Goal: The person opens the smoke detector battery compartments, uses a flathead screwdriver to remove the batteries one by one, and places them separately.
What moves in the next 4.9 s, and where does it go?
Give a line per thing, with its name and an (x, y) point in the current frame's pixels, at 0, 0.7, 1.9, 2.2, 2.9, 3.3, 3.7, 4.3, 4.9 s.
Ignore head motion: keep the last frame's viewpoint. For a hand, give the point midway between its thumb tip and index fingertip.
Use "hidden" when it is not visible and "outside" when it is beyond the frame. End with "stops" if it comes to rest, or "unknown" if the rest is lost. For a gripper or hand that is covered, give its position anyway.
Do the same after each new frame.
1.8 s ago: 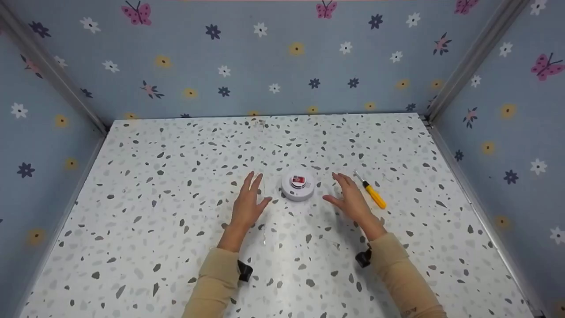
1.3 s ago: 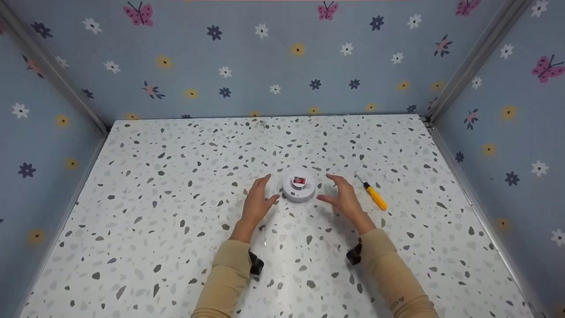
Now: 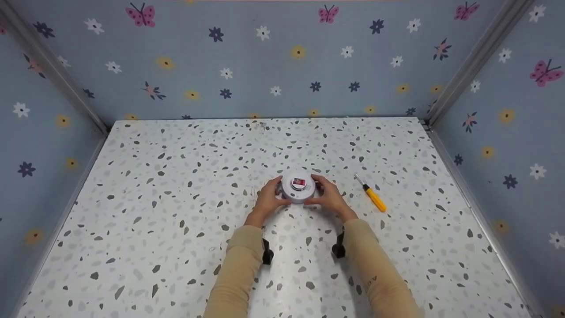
round white smoke detector: (298, 186) (298, 188) (297, 190) (297, 191) (297, 193) (297, 194) stops

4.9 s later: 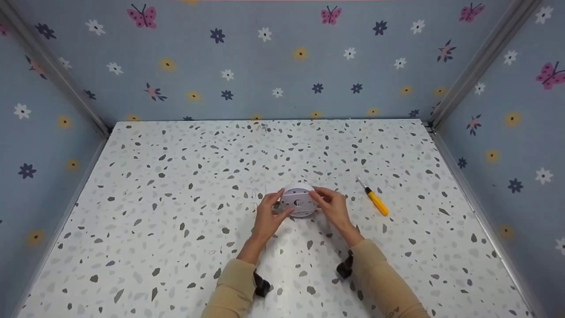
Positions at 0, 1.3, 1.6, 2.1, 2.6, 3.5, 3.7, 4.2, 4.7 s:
right hand: (304, 186) (302, 192) (302, 194) (301, 199) (300, 200) (302, 190) stops

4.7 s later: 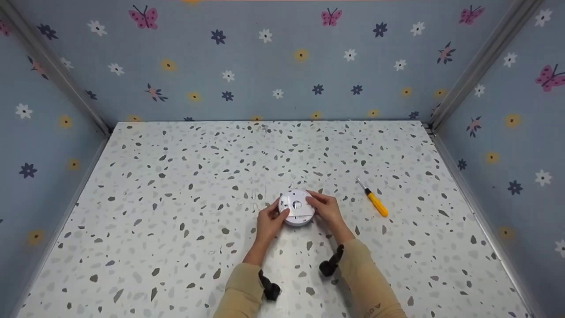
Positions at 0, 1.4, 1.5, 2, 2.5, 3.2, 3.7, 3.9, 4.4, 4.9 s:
right hand: (301, 191) (300, 190) (300, 190) (302, 192) (303, 197) (295, 205) (293, 208) stops

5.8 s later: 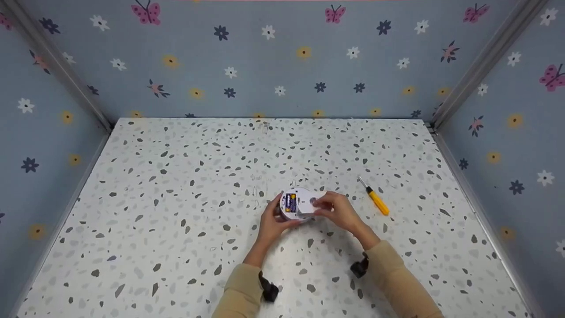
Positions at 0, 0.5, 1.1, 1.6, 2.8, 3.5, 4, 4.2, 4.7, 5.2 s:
white plastic cover plate: (309, 204) (326, 203) (332, 205) (331, 208) stops
right hand: (307, 205) (322, 205) (329, 205) (328, 207) (337, 209) (353, 205) (365, 200) (371, 198) (374, 200) (375, 203)

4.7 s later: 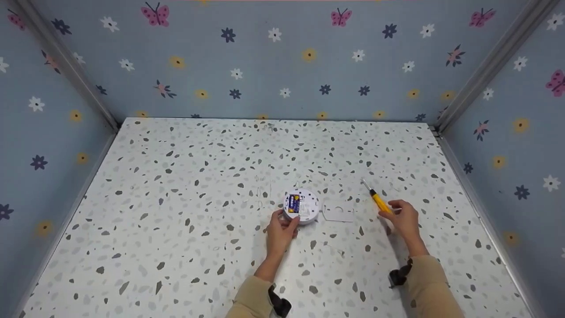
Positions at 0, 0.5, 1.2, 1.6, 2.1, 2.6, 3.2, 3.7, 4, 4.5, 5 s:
yellow-handled screwdriver: (379, 201) (379, 201) (380, 199) (381, 197) (375, 196) (365, 196) (352, 194) (340, 192) (336, 191) (330, 189) (326, 187)
left hand: (285, 209) (285, 209) (281, 205) (280, 202) (277, 196) (278, 193) (282, 194) (287, 200) stops
right hand: (378, 203) (378, 206) (382, 203) (384, 196) (382, 192) (375, 191) (362, 188) (349, 185) (343, 183) (333, 177) (326, 174)

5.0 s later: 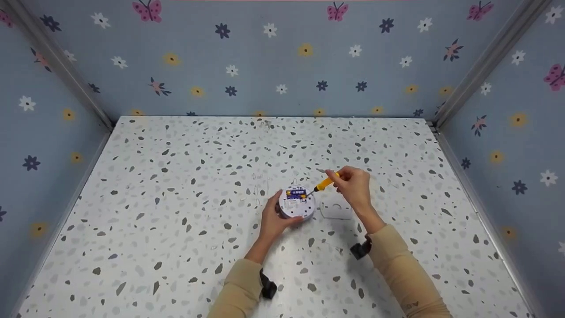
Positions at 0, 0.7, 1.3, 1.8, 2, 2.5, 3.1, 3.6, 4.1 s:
yellow-handled screwdriver: (323, 185) (320, 183) (323, 183) (327, 184) (328, 185) (331, 186) (334, 189) (334, 190) (331, 187)
right hand: (323, 171) (317, 170) (321, 169) (329, 170) (332, 170) (338, 172) (342, 177) (344, 180) (339, 175)

